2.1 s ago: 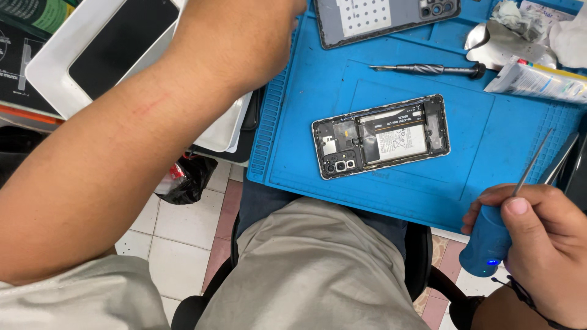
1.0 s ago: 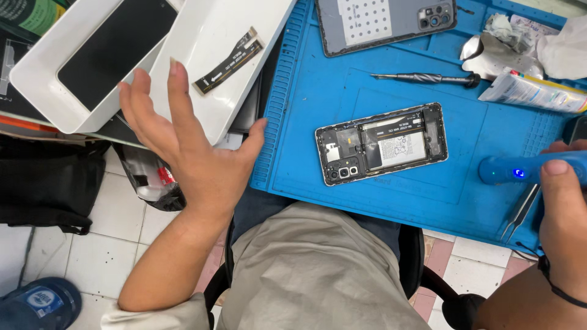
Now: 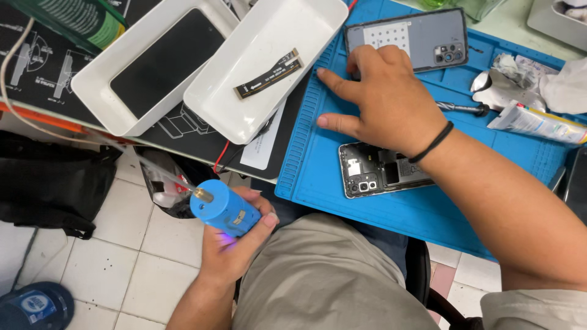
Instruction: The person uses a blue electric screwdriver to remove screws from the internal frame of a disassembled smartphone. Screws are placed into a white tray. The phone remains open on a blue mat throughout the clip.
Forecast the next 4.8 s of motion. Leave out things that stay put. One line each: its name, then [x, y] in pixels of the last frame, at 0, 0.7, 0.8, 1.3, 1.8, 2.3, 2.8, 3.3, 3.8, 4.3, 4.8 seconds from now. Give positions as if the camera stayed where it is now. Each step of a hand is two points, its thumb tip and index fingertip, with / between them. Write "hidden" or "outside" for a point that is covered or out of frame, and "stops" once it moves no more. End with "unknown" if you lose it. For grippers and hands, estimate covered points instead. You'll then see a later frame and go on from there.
blue electric screwdriver: [227, 210] [239, 199] [243, 197] [268, 185] [265, 184] [251, 175] [256, 174] [246, 168] [178, 198] outside [129, 252]
left hand: [272, 222]/[257, 196] [278, 212]/[264, 189] [279, 210]/[267, 188] [297, 202]/[287, 178] [296, 201]/[287, 177] [287, 196]/[274, 170] [287, 195]/[275, 169] [281, 189]/[271, 160] [230, 213]/[208, 190] [66, 236]/[16, 234] [185, 261]/[166, 237]
right hand: [324, 123]/[324, 75] [315, 132]/[318, 72] [312, 134]/[317, 70] [310, 135]/[308, 74] [307, 128]/[299, 89] [345, 101]/[337, 73] [324, 105]/[301, 82] [360, 100]/[335, 75] [339, 227]/[338, 229] [199, 189]/[198, 168] [263, 264]/[257, 258]

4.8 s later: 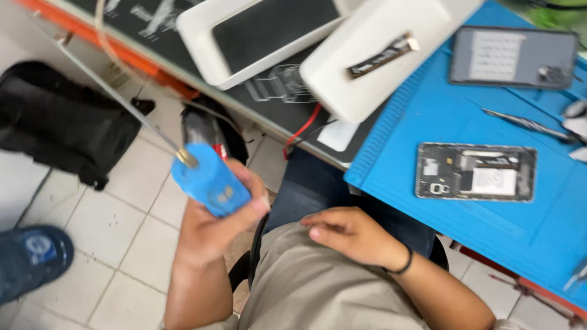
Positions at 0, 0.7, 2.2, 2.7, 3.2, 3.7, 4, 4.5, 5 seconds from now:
blue electric screwdriver: [213, 181] [535, 324] [493, 320] [473, 303] [466, 291] [470, 296] [467, 298] [461, 296] [468, 297]
opened smartphone with exposed internals: [476, 172] [476, 172] [507, 161] [504, 164] stops
left hand: [264, 207]/[252, 177] [503, 265]/[522, 222] [522, 223]/[541, 207] [533, 233]/[568, 182] [523, 240]/[567, 182] stops
right hand: [316, 233]/[307, 224] [549, 318]/[519, 287] [483, 313]/[491, 289] [465, 300]/[475, 289] [455, 288]/[471, 281] [461, 290]/[475, 283] [459, 290]/[472, 283] [453, 287]/[467, 283] [460, 284]/[472, 279]

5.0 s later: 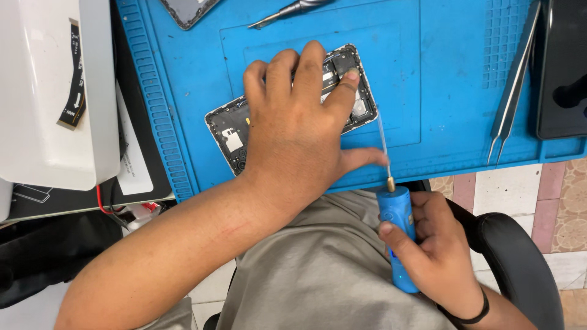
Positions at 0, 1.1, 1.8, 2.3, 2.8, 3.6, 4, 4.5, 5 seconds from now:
blue electric screwdriver: [399, 233] [387, 233] [409, 228] [398, 225] [400, 220] stops
opened smartphone with exposed internals: [292, 115] [280, 110] [280, 112] [279, 109] [280, 114] stops
left hand: [376, 166]/[349, 76] [365, 167]/[354, 92] [375, 161]/[352, 91] [376, 158]/[350, 93] [377, 155]/[351, 92] stops
right hand: [382, 228]/[397, 206] [373, 227]/[385, 203] [389, 221]/[400, 189] [381, 217]/[399, 188] [382, 213]/[406, 188] [380, 207]/[404, 188] [382, 208]/[407, 188] [382, 204]/[405, 186] [380, 206]/[403, 181]

